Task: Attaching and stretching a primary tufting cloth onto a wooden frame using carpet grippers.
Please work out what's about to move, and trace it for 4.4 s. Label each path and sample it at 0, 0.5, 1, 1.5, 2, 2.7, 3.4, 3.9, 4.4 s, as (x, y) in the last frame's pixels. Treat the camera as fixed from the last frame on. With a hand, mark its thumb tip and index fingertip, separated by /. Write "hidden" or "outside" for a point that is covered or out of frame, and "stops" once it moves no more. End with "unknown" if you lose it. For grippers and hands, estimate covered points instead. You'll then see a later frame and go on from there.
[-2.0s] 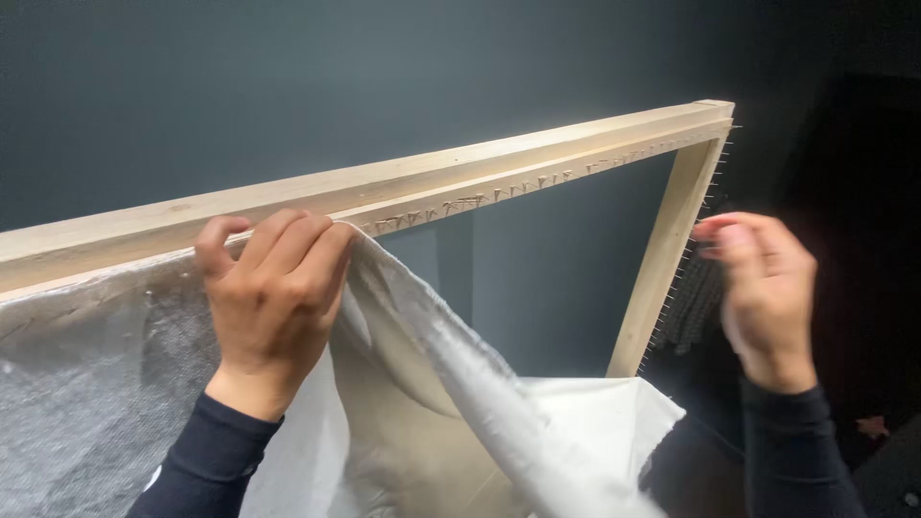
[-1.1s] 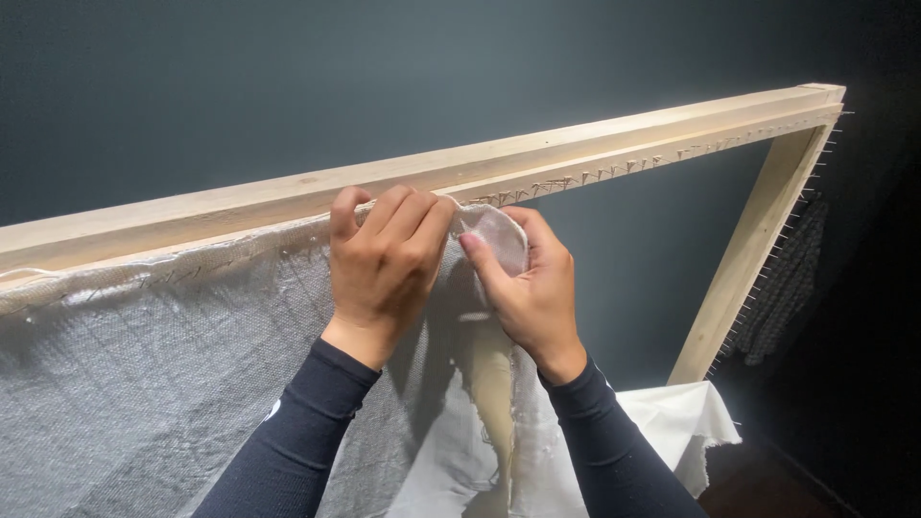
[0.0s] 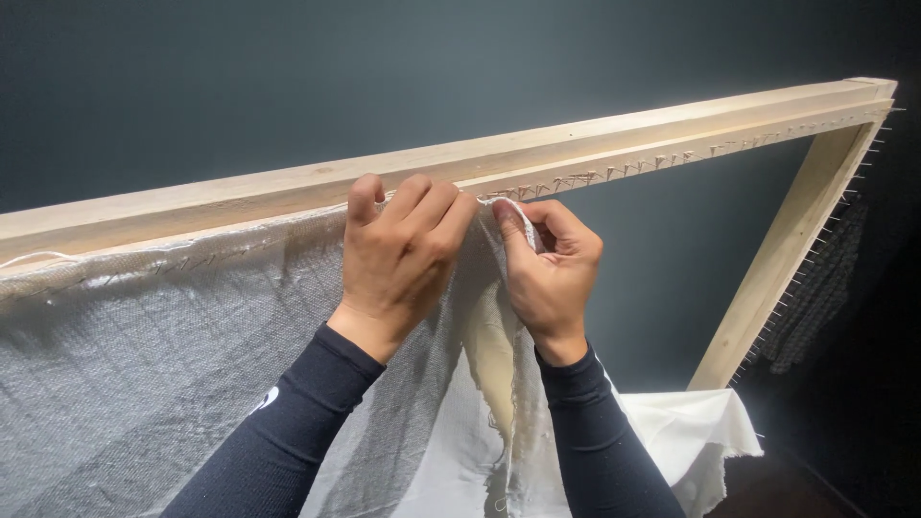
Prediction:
white tufting cloth: (429, 374) (426, 373) (419, 375) (417, 376) (414, 375) (417, 376) (410, 376) stops
left hand: (453, 207)/(457, 213) (457, 208)/(452, 215) (448, 209)/(444, 219) (447, 214)/(441, 222) (444, 214)/(439, 223) (448, 212)/(448, 202) (438, 209)/(434, 211) stops
right hand: (499, 210)/(497, 214) (500, 203)/(501, 220) (494, 206)/(496, 225) (492, 212)/(494, 221) (494, 215)/(497, 227) (489, 211)/(497, 230) (470, 218)/(479, 224) (479, 226)/(475, 214) (485, 216)/(485, 211)

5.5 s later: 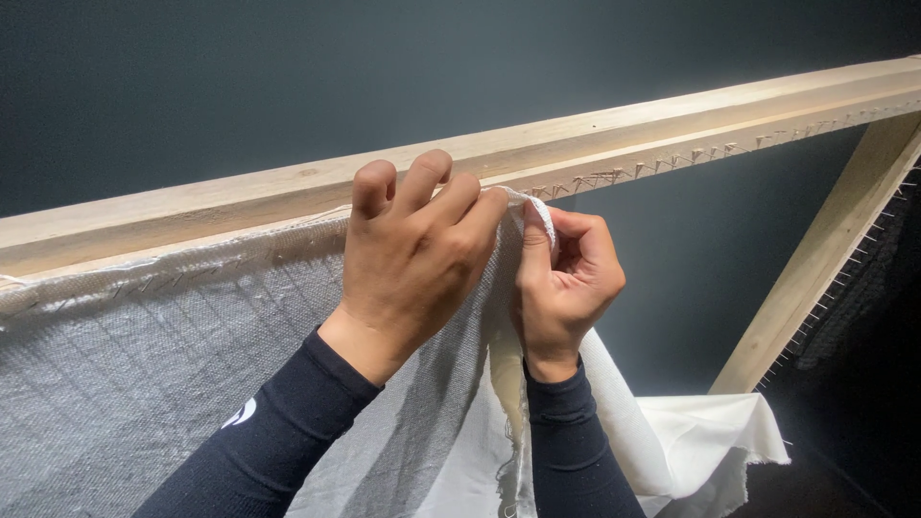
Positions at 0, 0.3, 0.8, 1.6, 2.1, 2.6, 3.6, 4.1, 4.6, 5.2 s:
white tufting cloth: (437, 381) (439, 383) (437, 385) (437, 384) (434, 382) (436, 384) (436, 383) (438, 386) (441, 410) (433, 451)
left hand: (490, 206)/(484, 210) (487, 207)/(487, 201) (492, 212)/(490, 199) (485, 201)/(477, 208) (473, 197)/(470, 209) (475, 202)/(475, 207) (484, 207)/(475, 212) (488, 203)/(476, 217) (464, 285)/(441, 231) (461, 249)/(454, 216)
right hand: (532, 210)/(537, 218) (525, 215)/(534, 220) (529, 216)/(539, 222) (520, 217)/(527, 215) (519, 217)/(519, 201) (526, 208)/(529, 204) (524, 199)/(538, 215) (517, 205)/(531, 214) (521, 205)/(556, 216) (533, 255)/(528, 236)

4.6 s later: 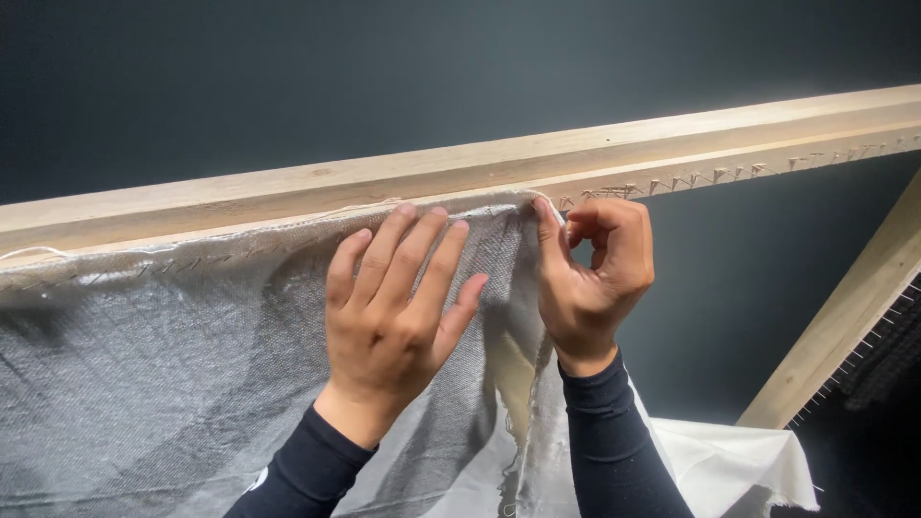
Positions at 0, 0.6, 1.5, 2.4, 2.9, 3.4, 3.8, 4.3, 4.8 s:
white tufting cloth: (452, 391) (440, 426) (446, 423) (432, 421) (438, 420) (437, 414) (438, 410) (439, 408) (422, 401)
left hand: (481, 277)/(461, 225) (477, 241)/(471, 210) (492, 221)/(490, 214) (496, 230)/(479, 230) (498, 229)/(495, 227) (495, 228)/(489, 235) (491, 225)/(492, 228) (498, 229)/(503, 220) (477, 222)/(474, 233)
right hand: (540, 204)/(572, 216) (546, 251)/(543, 233) (515, 226)/(509, 210) (523, 231)/(520, 217) (534, 221)/(536, 213) (544, 230)/(543, 212) (546, 229)/(543, 199) (541, 225)/(576, 203) (551, 240)/(543, 229)

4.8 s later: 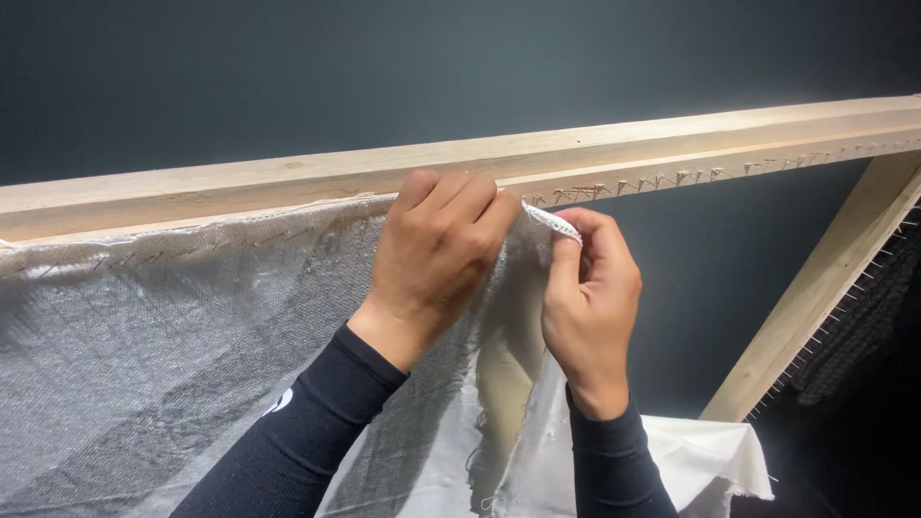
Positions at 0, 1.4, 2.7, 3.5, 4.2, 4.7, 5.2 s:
right hand: (560, 232)/(552, 223) (532, 229)/(540, 208) (533, 204)/(545, 218) (538, 203)/(555, 219) (537, 201)/(556, 217) (537, 243)/(553, 218) (547, 279)/(547, 256)

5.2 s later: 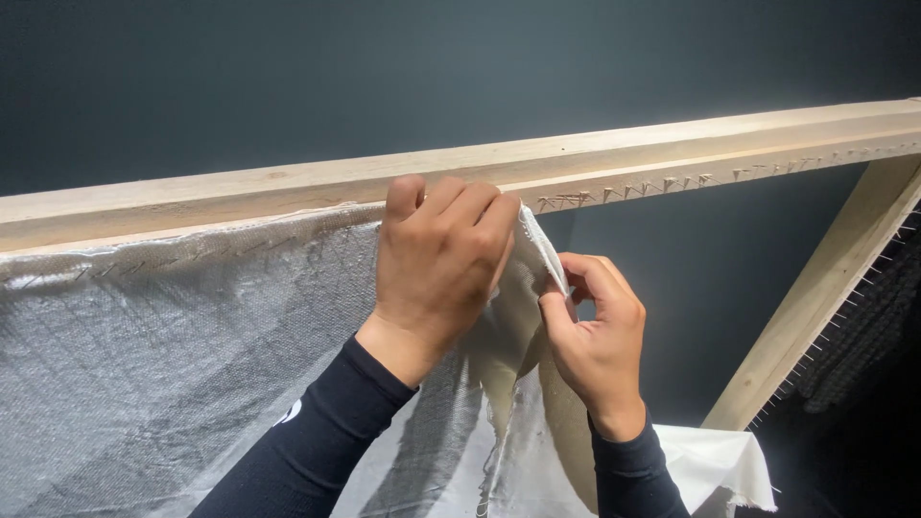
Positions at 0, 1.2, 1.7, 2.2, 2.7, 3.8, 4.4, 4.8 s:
white tufting cloth: (449, 391) (238, 392) (229, 403) (220, 414) (471, 409) (476, 410) (475, 403) (475, 400)
right hand: (553, 285)/(552, 262) (484, 276)/(483, 263) unknown

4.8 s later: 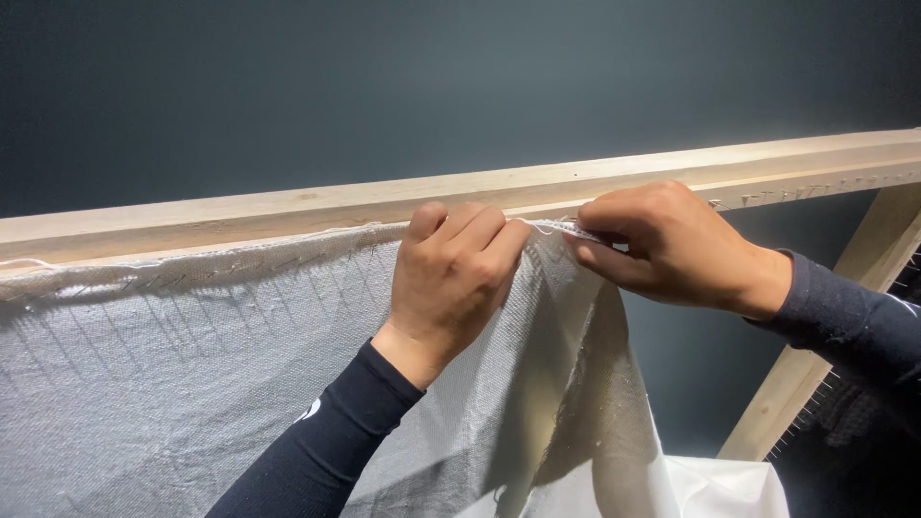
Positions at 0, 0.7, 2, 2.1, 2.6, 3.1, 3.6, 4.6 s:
left hand: (517, 233)/(506, 251) (530, 240)/(521, 241) (526, 230)/(522, 239) (526, 231)/(522, 240) (557, 239)/(540, 236) (547, 233)/(545, 229) (536, 233)/(528, 241) (528, 234)/(521, 241)
right hand: (579, 250)/(604, 252) (568, 231)/(610, 250) (575, 238)/(602, 247) (575, 236)/(606, 245) (576, 231)/(606, 238) (572, 234)/(605, 241) (562, 236)/(602, 248) (560, 271)/(562, 252)

